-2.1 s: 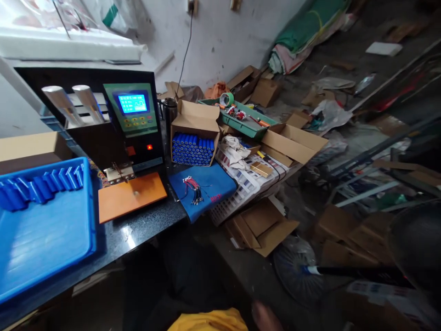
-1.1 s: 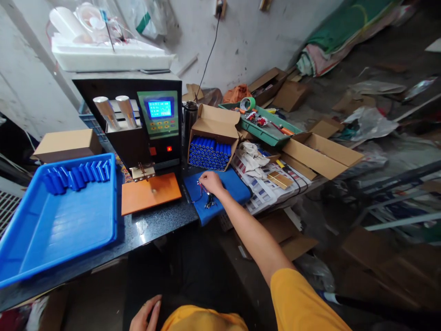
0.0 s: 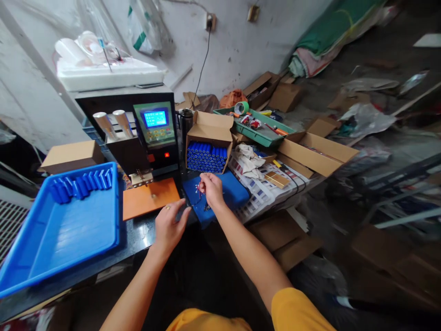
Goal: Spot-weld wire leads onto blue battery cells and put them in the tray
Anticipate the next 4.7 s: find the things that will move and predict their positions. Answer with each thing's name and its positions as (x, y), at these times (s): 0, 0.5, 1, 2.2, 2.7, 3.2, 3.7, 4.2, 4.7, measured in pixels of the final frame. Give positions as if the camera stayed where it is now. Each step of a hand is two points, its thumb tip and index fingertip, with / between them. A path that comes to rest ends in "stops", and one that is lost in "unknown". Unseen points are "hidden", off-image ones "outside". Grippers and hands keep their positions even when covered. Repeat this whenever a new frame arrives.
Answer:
thin wire lead: (198, 189) (169, 202) (155, 207) (162, 188) (157, 184) (151, 183) (151, 184) (152, 184) (157, 187)
left hand: (188, 209)/(185, 202) (165, 205)/(167, 204) (150, 207)/(151, 207) (148, 192)/(148, 190) (153, 191)/(154, 188) (152, 191)/(152, 185) (152, 191)/(152, 185) (152, 191)/(153, 185) (146, 190)/(147, 185)
right hand: (200, 172)/(202, 179) (171, 191)/(172, 195) (154, 202)/(158, 204) (161, 182)/(163, 185) (158, 180)/(158, 183) (151, 182)/(150, 184) (149, 182)/(149, 184) (152, 183)/(152, 185) (156, 184)/(161, 191)

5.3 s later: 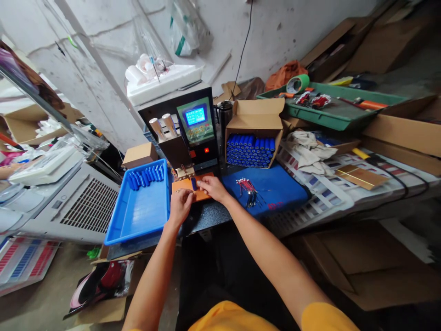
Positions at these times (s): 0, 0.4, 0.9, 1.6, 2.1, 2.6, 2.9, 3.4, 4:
left hand: (193, 193)/(194, 195) (196, 192)/(195, 195) (195, 184)/(189, 186) (196, 194)/(194, 182) (195, 188)/(195, 192) (195, 185)/(196, 184) stops
right hand: (196, 182)/(201, 188) (195, 189)/(196, 190) (197, 185)/(200, 188) (199, 179)/(203, 184) (201, 180)/(203, 184) (200, 176)/(202, 182) (196, 176)/(198, 182) (192, 178)/(193, 182) (192, 178)/(192, 182)

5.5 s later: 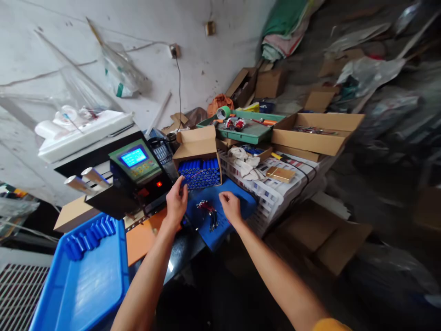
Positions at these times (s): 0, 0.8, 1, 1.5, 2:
thin wire lead: hidden hidden hidden (203, 206) (208, 196)
left hand: (186, 185)/(184, 176) (207, 178)/(203, 162) (196, 207)/(196, 195) (184, 249)/(186, 243) (183, 250)/(186, 244)
right hand: (220, 192)/(218, 195) (221, 194)/(219, 198) (218, 196)/(215, 198) (205, 202)/(208, 206) (202, 183)/(206, 188)

